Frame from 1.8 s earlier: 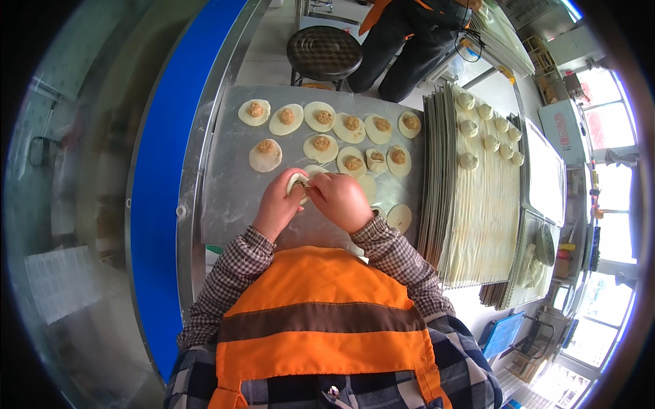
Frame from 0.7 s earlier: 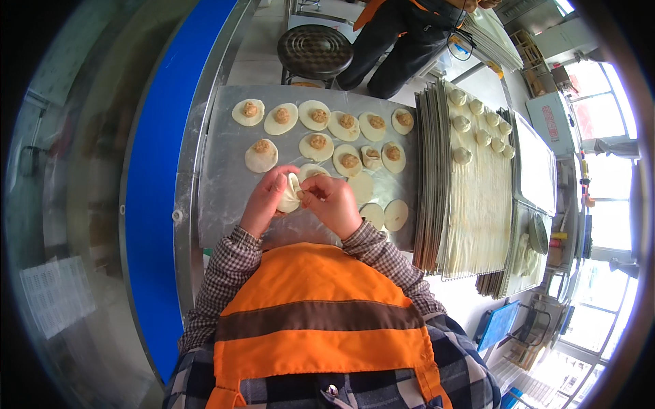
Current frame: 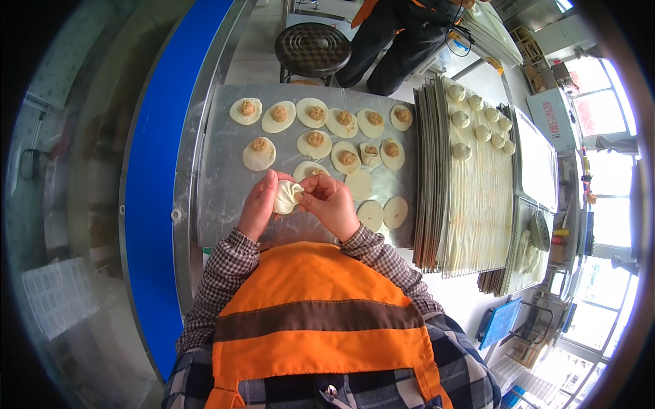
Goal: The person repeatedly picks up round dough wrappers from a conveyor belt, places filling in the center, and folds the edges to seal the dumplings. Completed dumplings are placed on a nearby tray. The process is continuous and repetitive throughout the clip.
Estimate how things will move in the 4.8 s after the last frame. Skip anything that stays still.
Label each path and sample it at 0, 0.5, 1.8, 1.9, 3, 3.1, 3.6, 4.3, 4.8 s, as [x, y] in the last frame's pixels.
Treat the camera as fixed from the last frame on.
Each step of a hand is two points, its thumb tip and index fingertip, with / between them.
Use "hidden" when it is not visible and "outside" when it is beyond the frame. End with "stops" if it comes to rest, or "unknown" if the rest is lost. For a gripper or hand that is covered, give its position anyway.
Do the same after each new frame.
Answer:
pleated white dumpling: [287, 196] [288, 198] [337, 197] [356, 197] [507, 170] stops
dough wrapper with filling: [310, 172] [310, 172] [310, 172] [310, 172] [310, 172] [310, 172] [310, 172] [306, 179] [309, 187]
left hand: [277, 171]/[294, 180] [280, 175]/[296, 185] [324, 164]/[342, 183] [344, 162]/[359, 184] [350, 170]/[357, 184] [349, 172]/[356, 187] [326, 184]/[336, 196] [307, 179]/[288, 161] [314, 190]/[308, 174]
right hand: [299, 195]/[300, 191] [302, 203]/[303, 193] [346, 215]/[351, 204] [361, 209]/[368, 202] [498, 172]/[508, 167] [501, 174]/[513, 166] [473, 137]/[477, 125] [480, 139]/[488, 127] [350, 191]/[352, 183]

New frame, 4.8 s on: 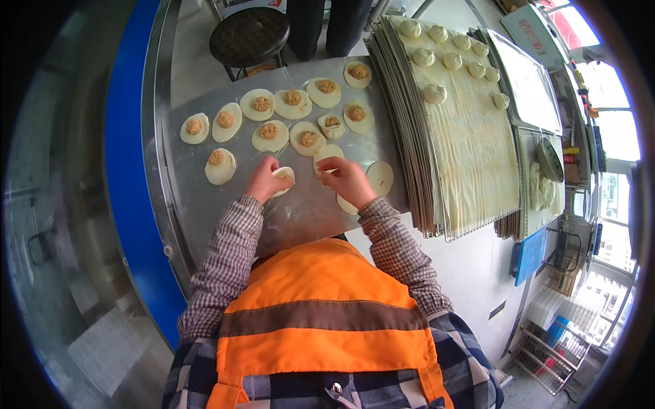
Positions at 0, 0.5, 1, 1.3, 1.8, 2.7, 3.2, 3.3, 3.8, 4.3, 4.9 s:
dough wrapper with filling: [281, 180] [252, 207] [258, 204] [263, 208] [259, 203] [257, 200] [261, 209] [259, 205] [265, 213] [257, 213] [249, 210]
left hand: [288, 181]/[277, 166] [256, 197]/[258, 184] [263, 207]/[262, 187] [269, 206]/[270, 186] [267, 207]/[267, 189] [260, 201]/[263, 186] [267, 206]/[272, 197] [260, 201]/[267, 192] [267, 206]/[275, 198] [261, 202]/[268, 201] [226, 189]/[254, 194]
right hand: [318, 175]/[319, 165] [263, 190]/[266, 182] [271, 196]/[270, 189] [273, 199]/[268, 192] [272, 197]/[267, 187] [272, 199]/[272, 191] [269, 202]/[271, 196] [270, 202]/[272, 198] [271, 207]/[269, 199] [265, 210]/[262, 203] [265, 208]/[262, 200]

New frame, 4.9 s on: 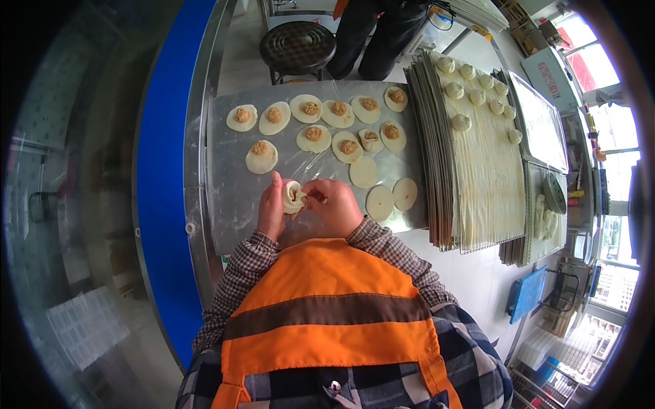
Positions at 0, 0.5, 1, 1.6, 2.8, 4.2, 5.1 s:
dough wrapper with filling: [292, 196] [291, 202] [292, 206] [294, 207] [463, 163] [482, 127] [482, 127]
dough wrapper with filling: [261, 156] [261, 156] [261, 156] [261, 156] [261, 156] [254, 171] [273, 201]
left hand: [273, 173]/[296, 185] [274, 176]/[299, 189] [279, 180]/[301, 190] [287, 180]/[301, 191] [425, 143]/[431, 144] [250, 158]/[258, 161] [277, 196]/[278, 185]
right hand: [307, 198]/[306, 190] [305, 203]/[303, 194] [306, 207]/[305, 197] [308, 208]/[307, 200] [456, 177]/[468, 160] [322, 180]/[322, 170] [287, 187]/[288, 181]

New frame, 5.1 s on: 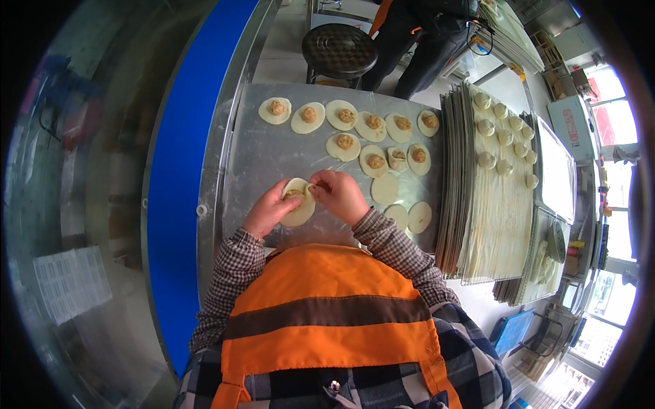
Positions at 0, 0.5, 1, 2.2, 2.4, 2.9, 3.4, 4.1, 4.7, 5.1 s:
dough wrapper with filling: [297, 201] [304, 214] [310, 210] [310, 203] [308, 205] [299, 198] [297, 186] [300, 197] [302, 199] [304, 203]
left hand: [300, 197]/[302, 186] [311, 206]/[315, 193] [313, 209]/[314, 194] [314, 203]/[317, 191] [313, 204]/[318, 195] [303, 196]/[309, 191] [280, 168]/[302, 178] [287, 172]/[308, 187] [295, 177]/[308, 185] [300, 177]/[314, 188]
right hand: [312, 191]/[313, 184] [320, 201]/[319, 193] [326, 200]/[326, 194] [323, 199]/[323, 191] [321, 202]/[318, 195] [315, 196]/[313, 188] [314, 191]/[317, 186] [311, 201]/[312, 189] [318, 201]/[317, 191] [319, 205]/[318, 196]

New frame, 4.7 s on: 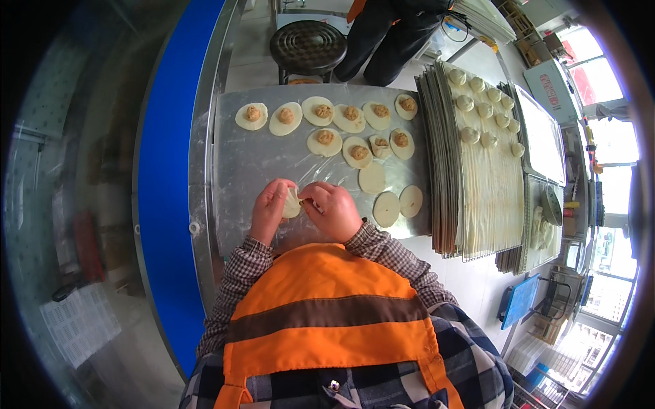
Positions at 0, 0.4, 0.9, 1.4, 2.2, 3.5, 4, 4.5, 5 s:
dough wrapper with filling: [291, 201] [292, 205] [293, 204] [385, 205] [505, 144] stops
dough wrapper with filling: [252, 116] [252, 116] [252, 116] [252, 116] [252, 116] [239, 163] [275, 186] [289, 194] [291, 190]
left hand: [280, 180]/[295, 186] [286, 180]/[301, 188] [279, 171]/[298, 188] [366, 171]/[380, 193] [259, 127]/[250, 122] [250, 167]/[250, 150] [286, 190]/[288, 174] [296, 192]/[299, 179] [296, 191]/[299, 176]
right hand: [307, 201]/[304, 191] [308, 205]/[306, 196] [304, 212]/[301, 195] [380, 217]/[383, 203] [501, 160]/[513, 145] [262, 156]/[263, 145] [292, 178]/[290, 168] [311, 193]/[309, 184] [313, 187]/[311, 183]

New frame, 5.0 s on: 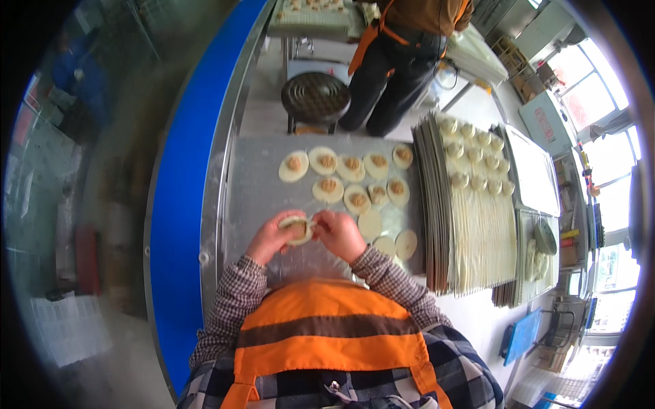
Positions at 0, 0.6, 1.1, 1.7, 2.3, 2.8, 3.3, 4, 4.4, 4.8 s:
dough wrapper with filling: [297, 230] [298, 233] [297, 238] [291, 231] [263, 274] [256, 272] [246, 269] [268, 239] [315, 254] [412, 281]
left hand: [301, 231]/[304, 218] [302, 230]/[307, 218] [307, 232]/[313, 223] [284, 215]/[299, 219] [272, 223]/[289, 232] [251, 256]/[258, 252] [254, 233]/[275, 244] [278, 210]/[287, 222] [296, 225]/[309, 237] [341, 250]/[357, 255]
right hand: [316, 229]/[314, 225] [315, 232]/[315, 227] [316, 233]/[316, 226] [310, 230]/[309, 227] [299, 233]/[295, 228] [271, 257]/[264, 253] [286, 250]/[281, 244] [295, 240]/[292, 230] [316, 259]/[311, 248] [374, 278]/[376, 268]

